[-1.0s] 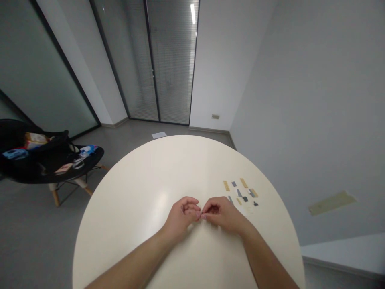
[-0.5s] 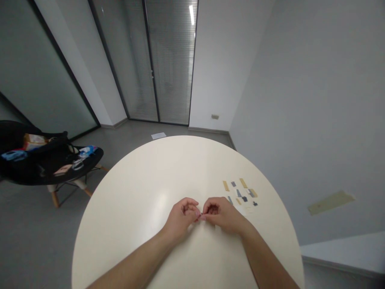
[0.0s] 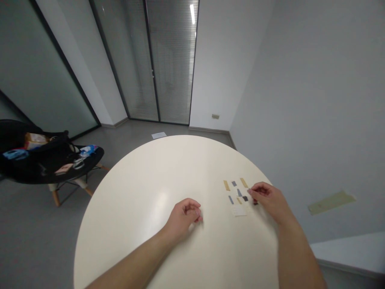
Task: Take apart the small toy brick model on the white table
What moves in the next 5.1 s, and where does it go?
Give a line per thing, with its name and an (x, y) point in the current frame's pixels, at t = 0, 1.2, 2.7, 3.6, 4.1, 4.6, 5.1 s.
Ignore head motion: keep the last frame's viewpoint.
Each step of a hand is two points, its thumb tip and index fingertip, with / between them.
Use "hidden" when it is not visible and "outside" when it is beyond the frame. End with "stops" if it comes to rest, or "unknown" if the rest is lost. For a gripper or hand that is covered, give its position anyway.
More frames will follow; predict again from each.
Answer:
small dark gray angular brick: (248, 191) (261, 201) stops
left hand: (202, 211)/(200, 209) (203, 214)/(200, 214) (167, 217)/(168, 195) unknown
right hand: (247, 191)/(251, 192) (261, 201)/(260, 203) (212, 230)/(208, 207) unknown

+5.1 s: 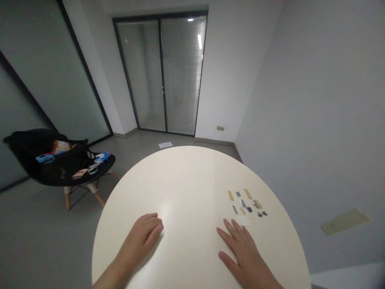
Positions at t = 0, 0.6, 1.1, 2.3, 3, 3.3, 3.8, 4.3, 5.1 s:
pile of small toy bricks: (246, 206) (241, 201) hidden (165, 206) (159, 195) (159, 199) (158, 198) (159, 203) (157, 202)
left hand: (160, 228)/(164, 229) (157, 226)/(152, 240) (156, 226)/(156, 234) (164, 203)/(168, 196) (158, 195)/(157, 185) (158, 192)/(156, 181) (151, 189)/(152, 181) (168, 210)/(162, 186) (164, 234)/(160, 196)
right hand: (222, 251)/(218, 231) (233, 205)/(236, 187) (185, 194)/(185, 187) (164, 228)/(168, 193) (161, 193)/(158, 189) (156, 217)/(154, 190) (156, 199)/(152, 193) (171, 184)/(171, 176) (170, 181)/(169, 179)

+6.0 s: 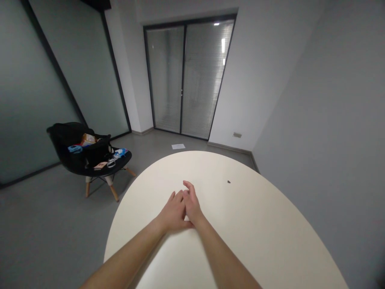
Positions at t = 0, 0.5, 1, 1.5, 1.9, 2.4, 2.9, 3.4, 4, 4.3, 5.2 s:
pile of small toy bricks: (183, 198) (188, 202) (179, 206) (185, 213) (177, 197) (178, 198) (179, 205) (176, 206) (179, 197) (180, 191) (180, 196)
left hand: (193, 227)/(194, 197) (193, 215)/(190, 191) (166, 186)/(172, 180) (195, 225)/(194, 198) (186, 203)/(188, 201) (185, 203)/(183, 188) (187, 210)/(189, 198) (177, 239)/(182, 216) (191, 211)/(190, 195) (189, 195)/(189, 186) (191, 203)/(190, 189)
right hand: (185, 190)/(184, 183) (221, 175)/(225, 172) (183, 193)/(181, 189) (211, 198)/(206, 193) (219, 211)/(217, 205) (220, 212)/(218, 207) (220, 213)/(219, 207) (240, 238)/(238, 218) (243, 248)/(243, 228) stops

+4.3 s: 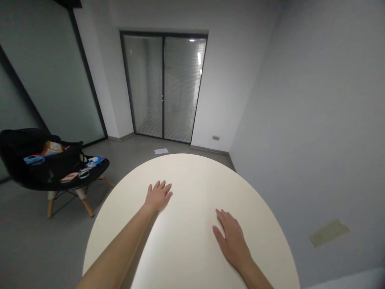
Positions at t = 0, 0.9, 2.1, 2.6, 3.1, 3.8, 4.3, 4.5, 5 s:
left hand: (171, 192)/(171, 185) (173, 198)/(172, 186) (173, 239)/(175, 218) unknown
right hand: (216, 227)/(217, 212) (215, 228)/(215, 213) (209, 241)/(206, 222) (209, 241)/(207, 223) unknown

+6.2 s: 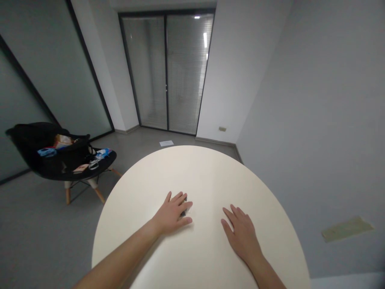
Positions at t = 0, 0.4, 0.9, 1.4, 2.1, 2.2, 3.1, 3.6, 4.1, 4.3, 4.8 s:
pile of small toy bricks: (182, 210) (194, 230) (199, 237) (195, 235) stops
small dark gray angular brick: (164, 177) (164, 177) (164, 177) (164, 177) hidden hidden (193, 208) (221, 189) (231, 194) stops
left hand: (192, 221)/(192, 204) (205, 250)/(206, 222) (205, 239)/(206, 216) (192, 214)/(195, 213) (195, 219)/(198, 223) (195, 218)/(198, 222) (195, 208)/(189, 206) (194, 210)/(195, 212) (206, 231)/(209, 229) (207, 228)/(207, 232) (202, 221)/(207, 227)
right hand: (225, 221)/(224, 210) (225, 220)/(225, 210) (225, 220)/(224, 210) (214, 204)/(216, 202) (206, 206)/(204, 204) (205, 207)/(202, 204) (199, 211)/(193, 208) (223, 192)/(221, 192) (232, 194)/(232, 195) (232, 194)/(231, 195) (233, 191)/(231, 190)

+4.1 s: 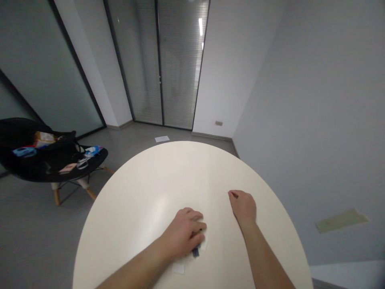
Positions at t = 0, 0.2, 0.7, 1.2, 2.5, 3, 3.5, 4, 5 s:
tiny dark gray brick: (200, 227) (200, 227) (200, 227) (200, 227) (197, 213) (220, 194) (238, 194) (236, 192) (232, 190)
left hand: (204, 237)/(207, 235) (205, 233)/(205, 237) (199, 225)/(205, 232) (192, 221)/(196, 221) (193, 215)/(197, 215) (189, 212)/(193, 212) (188, 213)/(192, 214) (189, 214)/(193, 216) (189, 215)/(193, 217)
right hand: (231, 193)/(230, 193) (231, 192)/(230, 193) (232, 190)/(230, 189) (205, 227)/(197, 229) (198, 215)/(197, 217) (223, 197)/(220, 197) (241, 195)/(238, 194) (244, 197)/(235, 192) (239, 195)/(232, 188)

